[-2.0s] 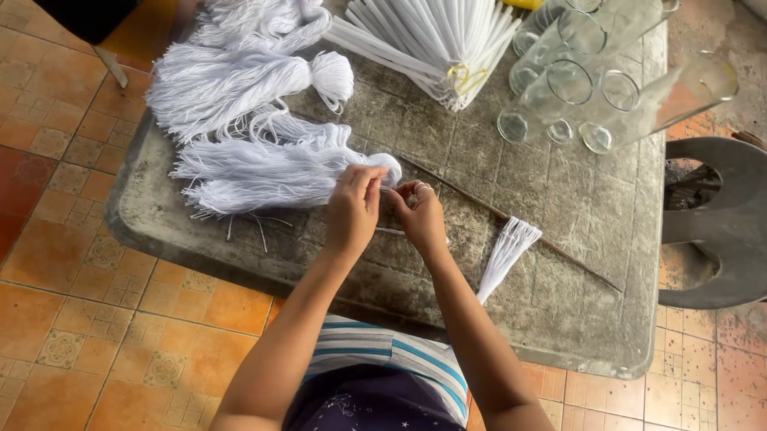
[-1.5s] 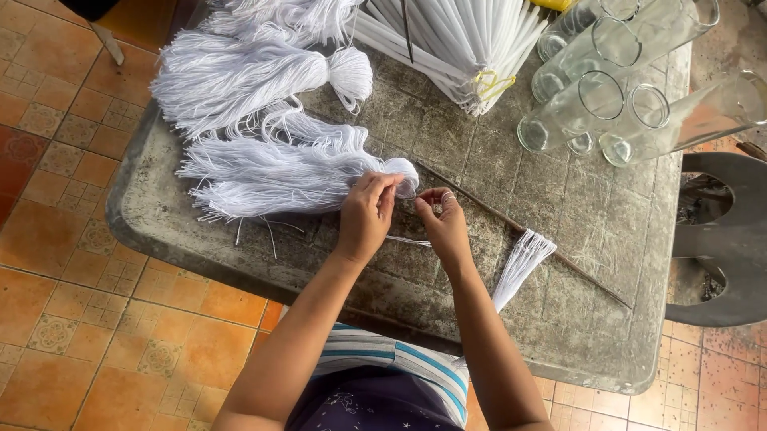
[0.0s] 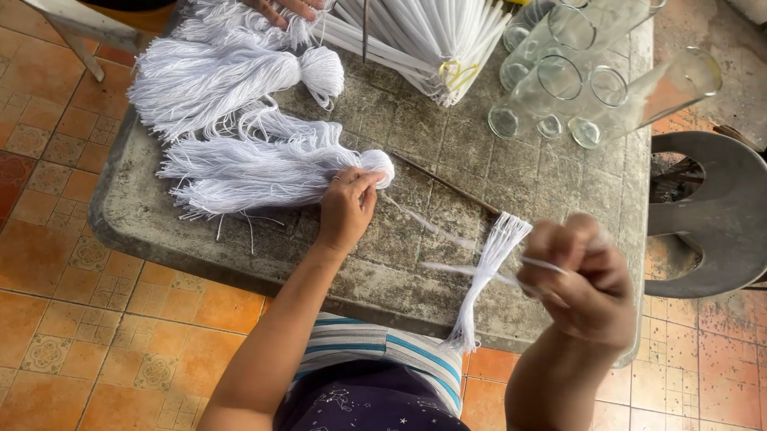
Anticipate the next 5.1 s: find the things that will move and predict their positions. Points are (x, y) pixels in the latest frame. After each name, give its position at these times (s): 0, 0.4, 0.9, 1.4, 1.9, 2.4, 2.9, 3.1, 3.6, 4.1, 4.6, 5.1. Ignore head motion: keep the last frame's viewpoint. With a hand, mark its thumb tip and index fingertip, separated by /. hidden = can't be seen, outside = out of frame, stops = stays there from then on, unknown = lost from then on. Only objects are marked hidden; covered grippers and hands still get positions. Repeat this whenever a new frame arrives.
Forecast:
bunch of knotted white strings: (515, 278) (553, 215) (569, 237) (448, 239) (449, 235) (450, 235) (443, 249) (475, 253) (472, 252) (577, 232) (480, 241) (508, 228)
white string: (449, 236) (493, 246) (440, 260) (415, 254) (400, 250) (398, 254) (418, 258) (444, 253) (446, 277) (480, 231) (457, 247) (462, 241)
left hand: (372, 184)/(379, 173) (476, 252)/(498, 259) (358, 230)/(359, 224) (410, 261)/(402, 252) (371, 243)/(367, 241) (360, 245)/(353, 249) (414, 255)/(407, 255) (424, 230)/(435, 218) (458, 252)/(451, 256) (417, 256)/(424, 258) (454, 251)/(451, 252) (442, 270)/(451, 272)
right hand: (554, 277)/(563, 273) (507, 230)/(514, 225) (529, 237)/(540, 236) (418, 255)/(425, 252) (422, 248)/(429, 248) (422, 249)/(428, 248) (414, 266)/(413, 257) (428, 261)/(427, 254) (430, 261)/(433, 264) (534, 212)/(531, 225) (446, 263)/(449, 255) (457, 231)/(455, 226)

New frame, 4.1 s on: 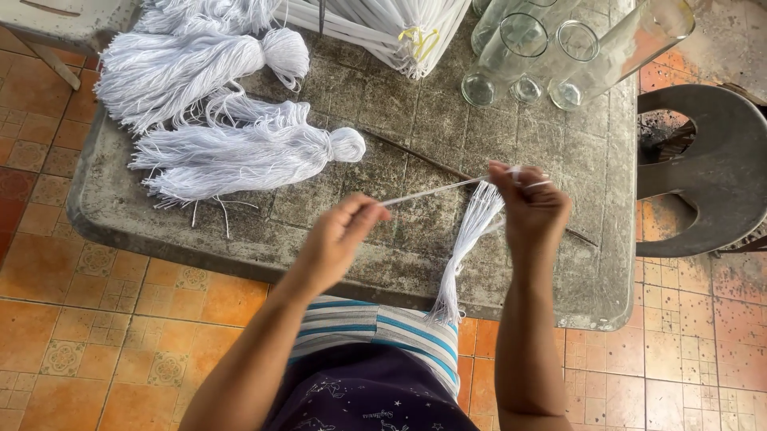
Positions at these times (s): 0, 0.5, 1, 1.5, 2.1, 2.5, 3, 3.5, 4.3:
bunch of knotted white strings: (535, 183) (437, 200) (454, 179) (471, 185) (461, 195) (445, 187) (469, 197) (464, 187) (460, 198)
white string: (437, 190) (411, 206) (413, 198) (412, 206) (418, 198) (411, 201) (396, 217) (385, 207) (434, 199)
left hand: (375, 220)/(386, 223) (404, 208)/(401, 210) (398, 230)/(407, 231) (424, 214)/(427, 205) (402, 193)/(404, 190) (401, 207)/(403, 205) (410, 214)/(411, 205) (415, 241)/(422, 243) (421, 202)/(427, 199)
right hand: (491, 167)/(490, 182) (405, 225)/(408, 217) (404, 187)/(402, 183) (424, 204)/(418, 194) (493, 171)/(487, 202) (402, 207)/(405, 198) (424, 218)/(424, 214) (429, 202)/(430, 203) (436, 203)/(435, 206)

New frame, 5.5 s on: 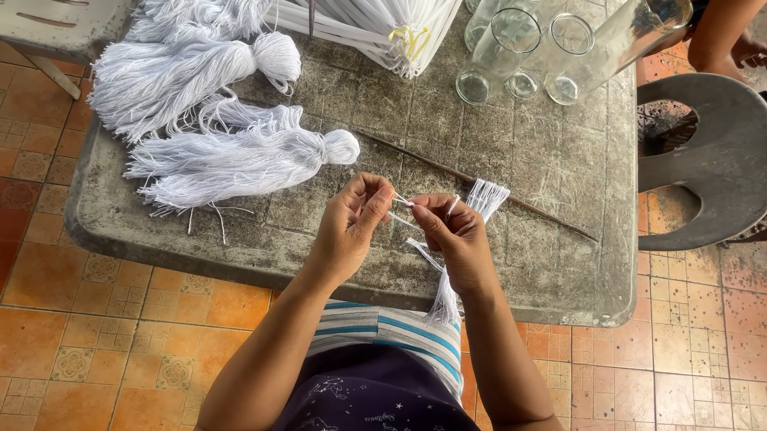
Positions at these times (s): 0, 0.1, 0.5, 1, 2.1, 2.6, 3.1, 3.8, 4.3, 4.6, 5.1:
bunch of knotted white strings: (454, 205) (455, 206) (445, 198) (460, 199) (411, 198) (441, 204) (397, 205) stops
left hand: (390, 191)/(395, 200) (387, 190)/(395, 199) (399, 197)/(403, 205) (393, 216)/(391, 234) (406, 203)/(403, 205) (365, 240)/(363, 259) (340, 170)/(338, 162) (343, 173)/(342, 174) (349, 178)/(347, 178) stops
right hand: (416, 211)/(414, 207) (414, 210)/(413, 206) (396, 215)/(397, 205) (402, 210)/(409, 213) (426, 179)/(379, 177) (496, 152)/(475, 152) (364, 156)/(353, 159) (352, 168)/(352, 175) (371, 159)/(376, 161) (359, 174)/(359, 180) (357, 175)/(359, 181)

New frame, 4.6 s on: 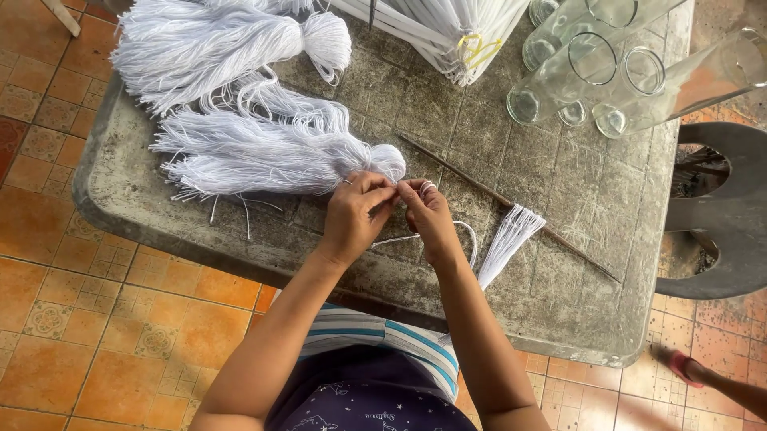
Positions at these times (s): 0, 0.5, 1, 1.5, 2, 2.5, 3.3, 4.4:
bunch of knotted white strings: (441, 225) (440, 227) (441, 234) (577, 269) (592, 282) (557, 273) (478, 254) (471, 256)
white string: hidden hidden (414, 187) (482, 297) (486, 230) (456, 247) (446, 262) (442, 283)
left hand: (398, 196)/(397, 197) (397, 197)/(393, 196) (389, 183)/(397, 167) (420, 212)/(442, 182) (392, 236)/(402, 226) (398, 241)/(392, 228) (446, 264)/(441, 251) (452, 257)/(447, 259)
right hand: (404, 186)/(400, 191) (403, 188)/(402, 193) (429, 190)/(432, 191) (509, 275)/(511, 272) (600, 213)/(611, 223) (532, 216)/(542, 221) (450, 259)/(449, 262) (435, 265)/(439, 268)

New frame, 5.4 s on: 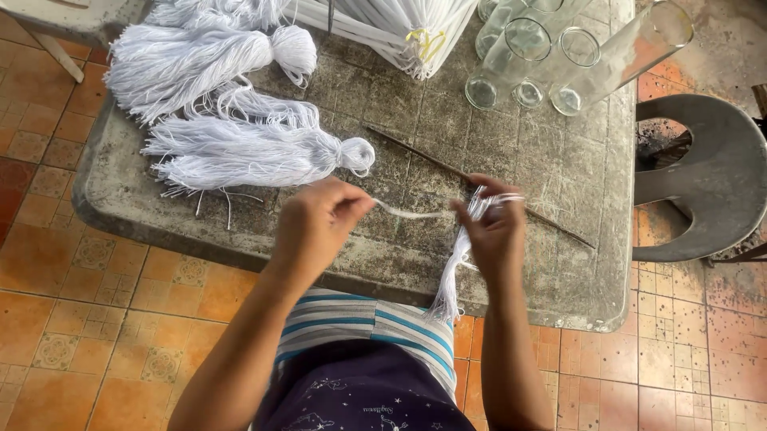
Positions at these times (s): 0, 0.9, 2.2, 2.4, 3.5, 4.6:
bunch of knotted white strings: (501, 200) (447, 215) (451, 201) (454, 199) (432, 238) (410, 212)
white string: (411, 214) (380, 236) (415, 229) (420, 231) (405, 197) (392, 266)
left hand: (368, 203)/(367, 205) (395, 227)/(401, 223) (409, 197)/(411, 200) (410, 200)/(417, 200) (388, 187)/(391, 193) (399, 217)/(401, 216)
right hand: (455, 204)/(473, 186) (399, 231)/(393, 224) (425, 208)/(439, 203) (427, 208)/(440, 205) (420, 205)/(414, 204) (435, 184)/(381, 175)

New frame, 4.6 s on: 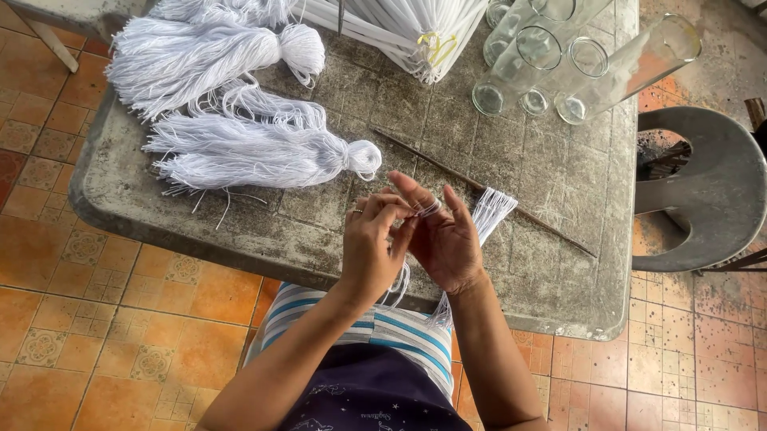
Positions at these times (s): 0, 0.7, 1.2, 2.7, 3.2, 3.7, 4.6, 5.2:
bunch of knotted white strings: (422, 215) (426, 221) (410, 208) (496, 199) (396, 208) (422, 209) (456, 211) (440, 211)
white string: hidden hidden hidden (402, 220) (382, 220) (389, 201) (405, 213) (406, 235)
left hand: (410, 220)/(412, 219) (342, 186)/(346, 180) (349, 164)/(356, 154) (337, 209)/(337, 206) (368, 215)/(359, 216) (365, 185)/(365, 185) (404, 217)/(411, 222) (407, 232)/(408, 243)
right hand: (449, 188)/(394, 177) (383, 183)/(385, 183) (375, 178)/(378, 178) (453, 209)/(462, 194) (369, 224)/(377, 218) (395, 210)/(387, 216) (407, 220)/(408, 207) (397, 229)/(391, 219)

